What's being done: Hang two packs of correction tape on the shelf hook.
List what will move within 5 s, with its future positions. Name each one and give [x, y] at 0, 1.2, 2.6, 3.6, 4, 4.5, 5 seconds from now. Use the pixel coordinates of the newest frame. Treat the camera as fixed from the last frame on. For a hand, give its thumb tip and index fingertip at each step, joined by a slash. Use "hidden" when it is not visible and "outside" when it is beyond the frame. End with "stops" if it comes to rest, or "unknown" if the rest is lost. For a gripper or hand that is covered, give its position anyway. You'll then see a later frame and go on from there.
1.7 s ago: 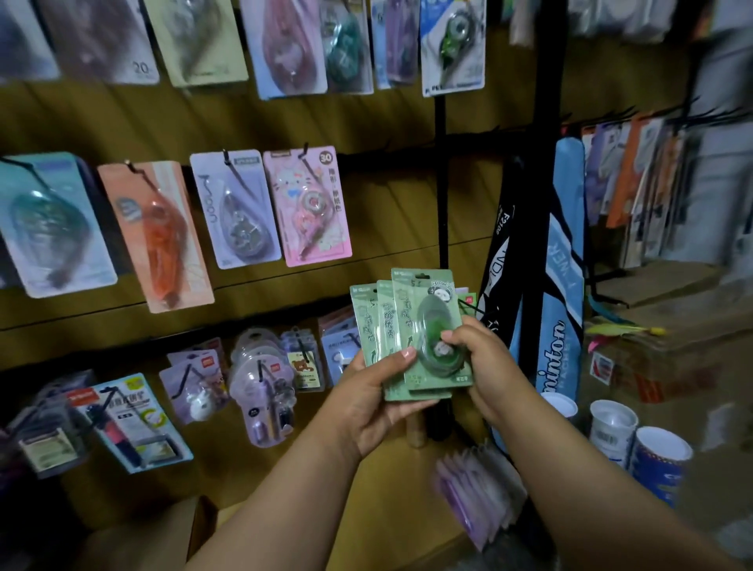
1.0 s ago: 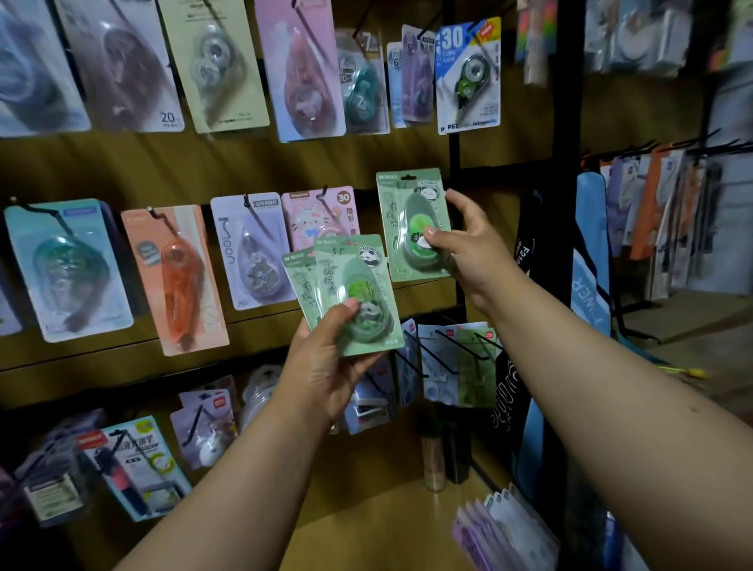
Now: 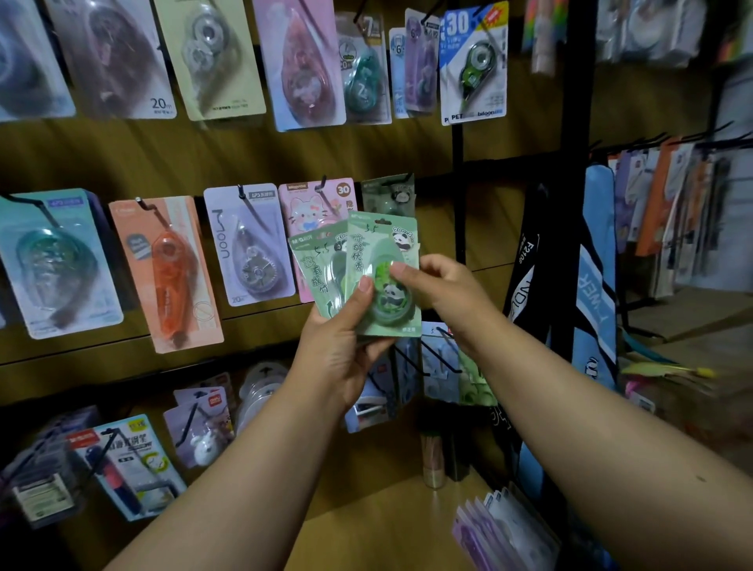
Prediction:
green panda correction tape pack: [384, 274] [402, 223] hidden hidden hidden hidden hidden
green panda correction tape pack: [322, 268] [352, 303] [414, 219] [415, 221] [418, 219] [395, 216] [404, 226]
left hand: [377, 280]/[373, 273] [362, 300]/[363, 304] [384, 216]/[379, 194] [399, 210]/[393, 196] [403, 199]/[406, 206] [397, 224]/[382, 212] [403, 335]/[387, 333]
right hand: [389, 266]/[397, 275] [409, 213]/[417, 204] [416, 212]/[425, 192] [422, 211]/[418, 194] [426, 197]/[423, 184] [401, 222]/[410, 188] [439, 319]/[447, 292]

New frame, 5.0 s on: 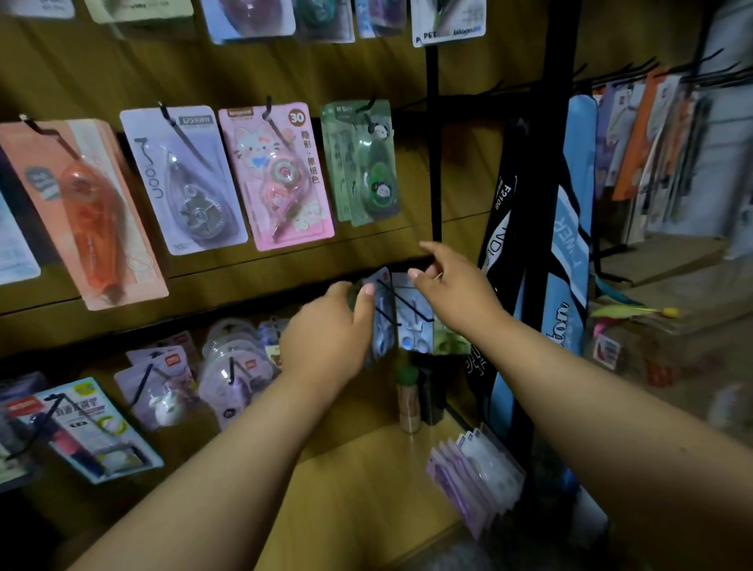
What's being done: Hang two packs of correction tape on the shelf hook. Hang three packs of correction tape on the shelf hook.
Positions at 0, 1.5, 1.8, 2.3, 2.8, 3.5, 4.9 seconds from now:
purple correction tape on pink card: [454, 492] [454, 492] [443, 480] [420, 470] [409, 477] [393, 480] [389, 464]
purple correction tape on pink card: hidden hidden hidden [448, 459] [455, 481] [427, 456] [411, 489]
left hand: [369, 282]/[354, 282] [399, 475]/[384, 477] [403, 478]/[389, 483] [416, 470]/[410, 495] [410, 481]/[409, 483] [390, 473]/[389, 475] [414, 483]/[411, 476]
right hand: [409, 264]/[418, 236] [461, 473]/[468, 479] [465, 479]/[471, 490] [441, 478]/[443, 485] [469, 467]/[481, 480] [447, 458]/[447, 468] [473, 472]/[477, 474]

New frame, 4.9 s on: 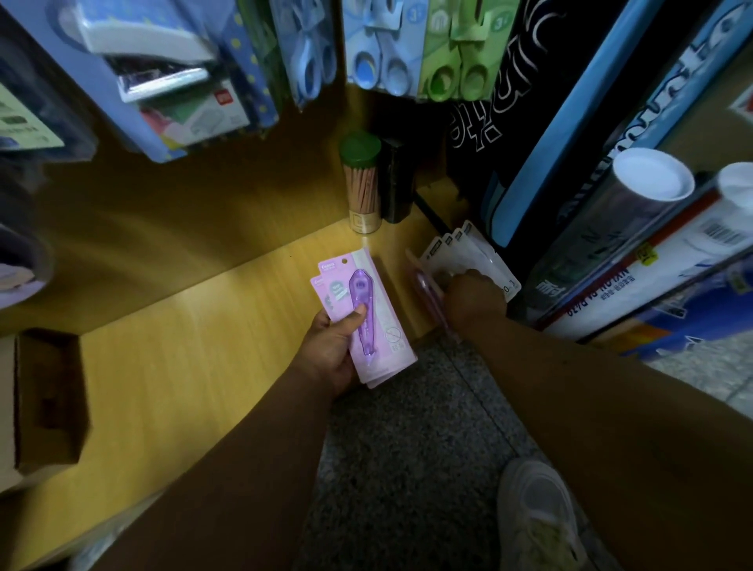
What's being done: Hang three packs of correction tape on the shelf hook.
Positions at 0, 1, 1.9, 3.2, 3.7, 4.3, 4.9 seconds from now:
purple correction tape on pink card: [329, 301] [282, 308] [335, 288] hidden hidden hidden hidden
purple correction tape on pink card: [366, 316] [306, 304] hidden hidden hidden hidden hidden
purple correction tape on pink card: [431, 294] [375, 352] hidden hidden hidden hidden hidden
left hand: [370, 309]/[366, 297] [353, 325]/[353, 305] [690, 446]/[549, 186] unknown
right hand: [450, 286]/[454, 286] [417, 319]/[418, 338] [716, 321]/[646, 209] unknown

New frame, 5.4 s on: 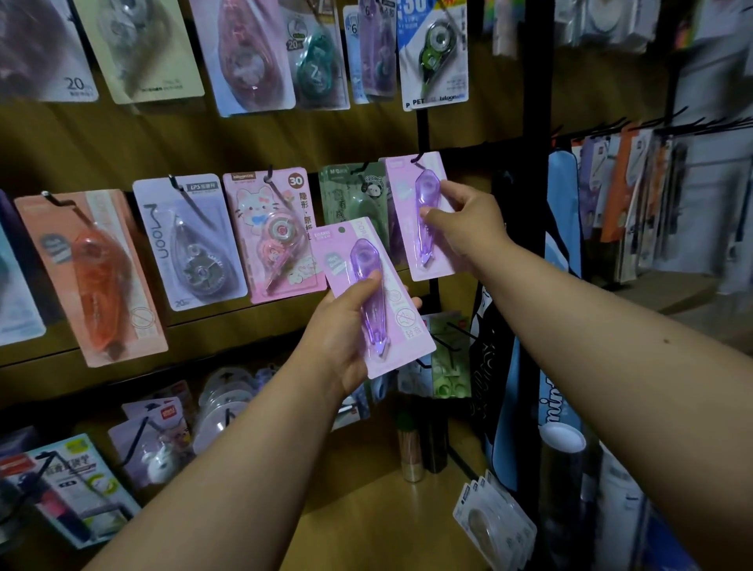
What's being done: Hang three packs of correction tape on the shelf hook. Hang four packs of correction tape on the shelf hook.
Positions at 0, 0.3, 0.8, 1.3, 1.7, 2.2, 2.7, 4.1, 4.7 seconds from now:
purple correction tape on pink card: [371, 297] [377, 298] [386, 287] [429, 238] [436, 209] [421, 215] [411, 215] [411, 234] hidden
purple correction tape on pink card: [425, 215] [415, 215] [411, 202] [411, 202] [411, 202] hidden hidden hidden hidden
left hand: [383, 276]/[391, 271] [380, 283]/[389, 273] [381, 269]/[395, 264] [381, 272]/[394, 281] [392, 280]/[402, 289] [389, 293]/[400, 301] [381, 305]/[392, 312] [415, 499]/[410, 513] [435, 524]/[432, 533]
right hand: [417, 209]/[437, 185] [412, 213]/[433, 181] [390, 288]/[410, 230] [433, 241]/[448, 197] [438, 213]/[447, 173] [410, 230]/[431, 183] [406, 245]/[425, 186] [492, 472]/[505, 465] [500, 507]/[508, 509]

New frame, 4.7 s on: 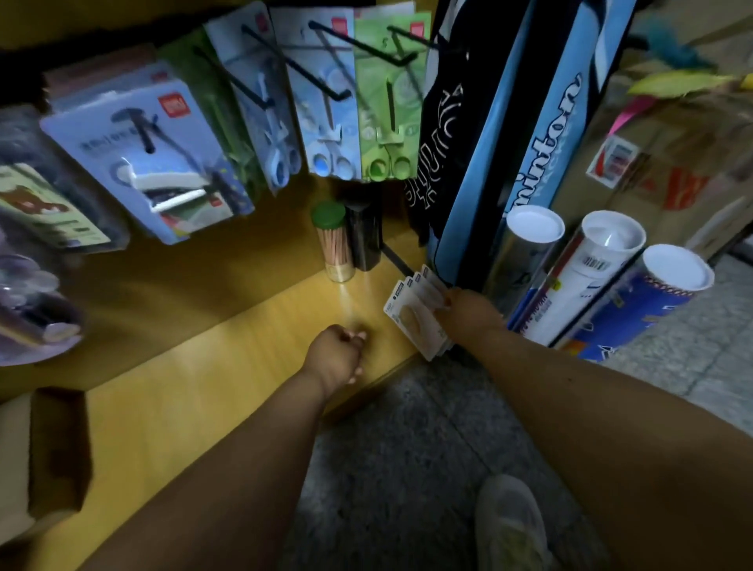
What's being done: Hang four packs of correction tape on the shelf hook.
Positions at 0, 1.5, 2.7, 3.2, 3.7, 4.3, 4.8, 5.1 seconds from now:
beige correction tape on white card: [415, 320] [375, 333] hidden hidden hidden hidden hidden hidden
beige correction tape on white card: hidden [420, 315] [369, 323] [367, 338] [366, 344] [354, 354] [352, 360] [353, 362]
pink correction tape on white card: hidden hidden [444, 292] [440, 294] [411, 323] [405, 316] [416, 311] [409, 307]
blue correction tape on white card: hidden hidden [418, 299] [420, 304] [382, 333] stops
left hand: [362, 331]/[359, 340] [376, 338]/[380, 332] [369, 316]/[373, 313] [367, 332]/[372, 328] [365, 338]/[372, 335] [351, 350]/[360, 345] [352, 354]/[360, 348] [353, 356]/[360, 350]
right hand: [439, 305]/[446, 305] [444, 312]/[453, 305] [419, 310]/[418, 315] [459, 311]/[467, 311] [450, 313]/[455, 314] [400, 339]/[416, 324] [400, 337]/[426, 322] [394, 331]/[422, 318]

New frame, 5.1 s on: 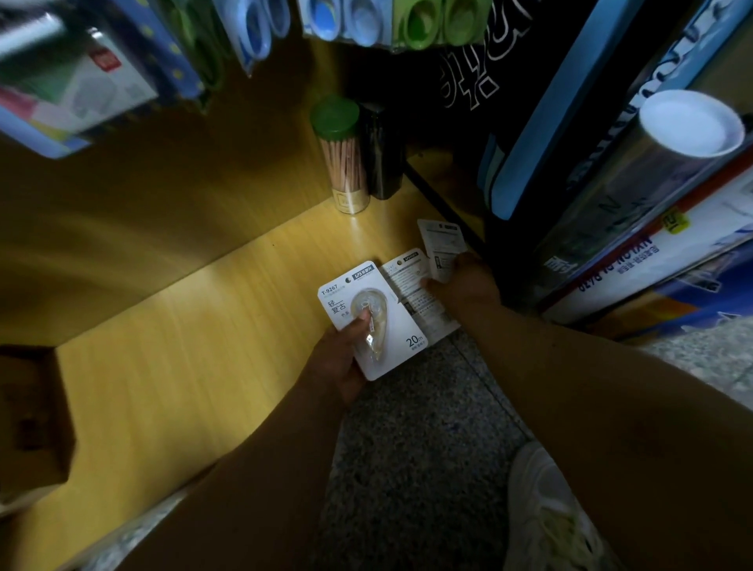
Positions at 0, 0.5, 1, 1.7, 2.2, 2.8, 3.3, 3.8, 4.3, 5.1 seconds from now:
beige correction tape on white card: hidden hidden [304, 279] [278, 315] [277, 321] [265, 305] [204, 331] hidden hidden hidden
beige correction tape on white card: [372, 320] [361, 319] [315, 276] [285, 307] [286, 314] [281, 295] [237, 316] hidden hidden hidden
pink correction tape on white card: [445, 250] [429, 232] [365, 286] [328, 320] [330, 329] [312, 338] [300, 453] hidden hidden hidden
blue correction tape on white card: [420, 297] [420, 297] [420, 297] [411, 290] [427, 270] [400, 323] [562, 486] hidden hidden hidden
left hand: [372, 314]/[380, 304] [361, 313]/[372, 305] [339, 271]/[355, 275] [325, 314]/[332, 299] [331, 320]/[336, 309] [362, 326]/[341, 294] [379, 366]/[399, 269] unknown
right hand: [422, 279]/[456, 261] [460, 237]/[458, 256] [416, 281]/[407, 277] [394, 306]/[426, 283] [452, 259]/[446, 279] [408, 274]/[413, 282] [455, 331]/[441, 288] unknown

